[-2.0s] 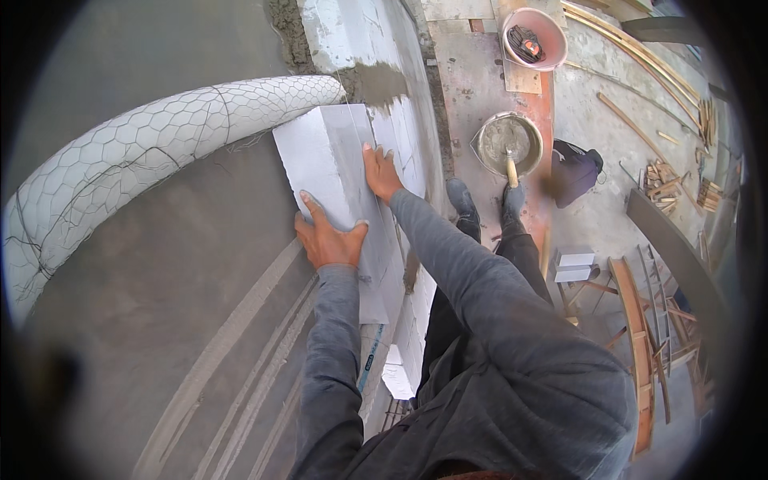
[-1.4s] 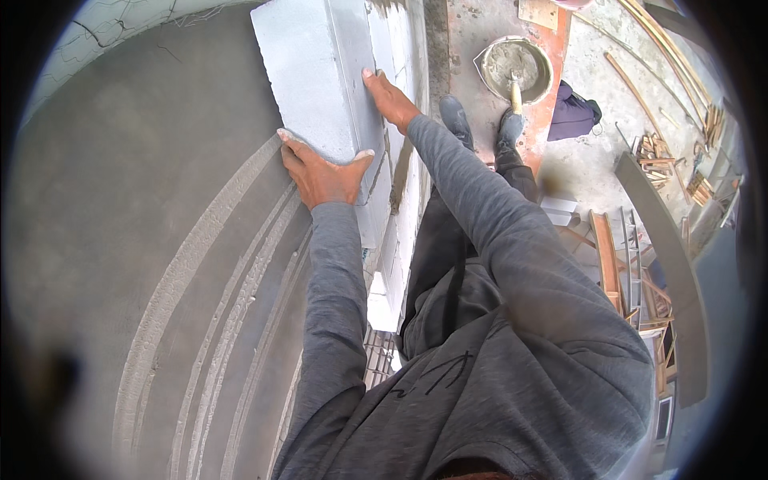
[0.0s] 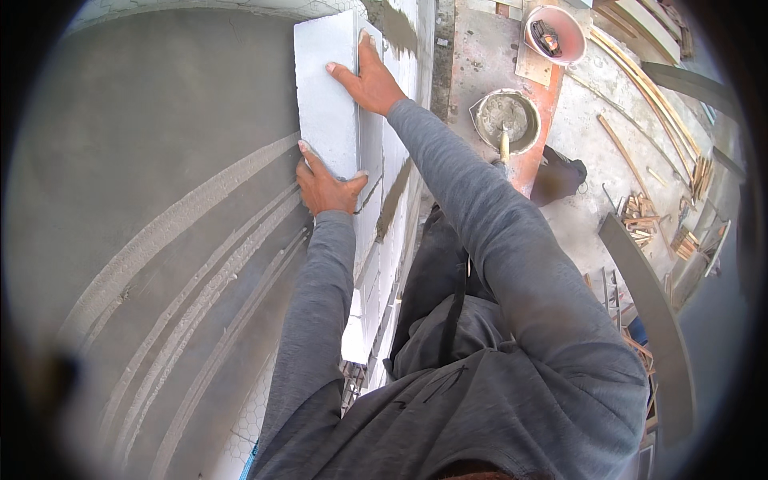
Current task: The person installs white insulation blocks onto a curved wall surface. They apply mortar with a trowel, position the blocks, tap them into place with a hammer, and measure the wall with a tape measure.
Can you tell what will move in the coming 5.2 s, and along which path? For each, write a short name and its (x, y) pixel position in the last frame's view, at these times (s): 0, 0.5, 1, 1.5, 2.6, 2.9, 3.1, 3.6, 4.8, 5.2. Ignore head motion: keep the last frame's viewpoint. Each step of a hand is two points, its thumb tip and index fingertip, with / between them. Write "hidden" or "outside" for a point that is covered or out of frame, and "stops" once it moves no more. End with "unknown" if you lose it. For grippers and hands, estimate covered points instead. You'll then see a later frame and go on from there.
white lightweight block: (334, 102) (334, 137) (310, 134) (314, 152) (343, 123) (346, 124) (346, 121) (348, 121) (347, 110) (345, 101)
red-handled claw hammer: hidden (463, 229) (463, 229) (467, 233) (395, 239) (410, 236) (421, 213) (410, 206) (387, 144) (406, 93)
left hand: (361, 177)/(299, 147) (344, 174)/(285, 147) (327, 180)/(271, 174) (328, 181)/(272, 175) (336, 160)/(299, 144) (343, 160)/(295, 150) (356, 166)/(296, 153) (362, 173)/(298, 153) stops
right hand: (331, 69)/(367, 35) (508, 177)/(505, 178) (461, 234)/(473, 239) (465, 229)/(469, 232) (390, 237)/(391, 216) (404, 230)/(403, 213) (414, 211)/(413, 197) (403, 201)/(400, 190) (400, 160)/(393, 123) (405, 81)/(404, 78)

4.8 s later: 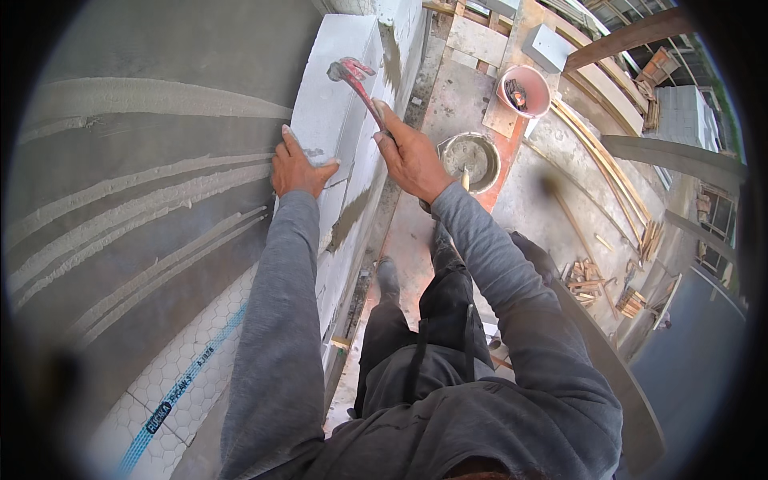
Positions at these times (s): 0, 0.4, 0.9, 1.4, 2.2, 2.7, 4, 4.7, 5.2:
white lightweight block: (336, 102) (336, 94) (334, 93) (332, 104) (328, 115) (327, 123) (324, 125) (330, 104) (328, 105)
red-handled claw hammer: (376, 114) (389, 103) (405, 105) (366, 89) (347, 162) (374, 245) (344, 168) (353, 101) (331, 76)
left hand: (334, 163)/(282, 129) (334, 167)/(280, 131) (334, 168)/(281, 130) (333, 163)/(284, 128) (301, 171)/(279, 165) (303, 173)/(277, 164) (342, 194)/(304, 165) (328, 162)/(298, 137) (319, 171)/(301, 147)
right hand: (381, 136)/(383, 101) (391, 92)/(389, 91) (398, 101)/(397, 96) (376, 110)/(366, 78) (366, 189)/(347, 156) (371, 244)/(367, 235) (358, 192)/(341, 158) (364, 123)/(353, 88) (352, 106)/(334, 71)

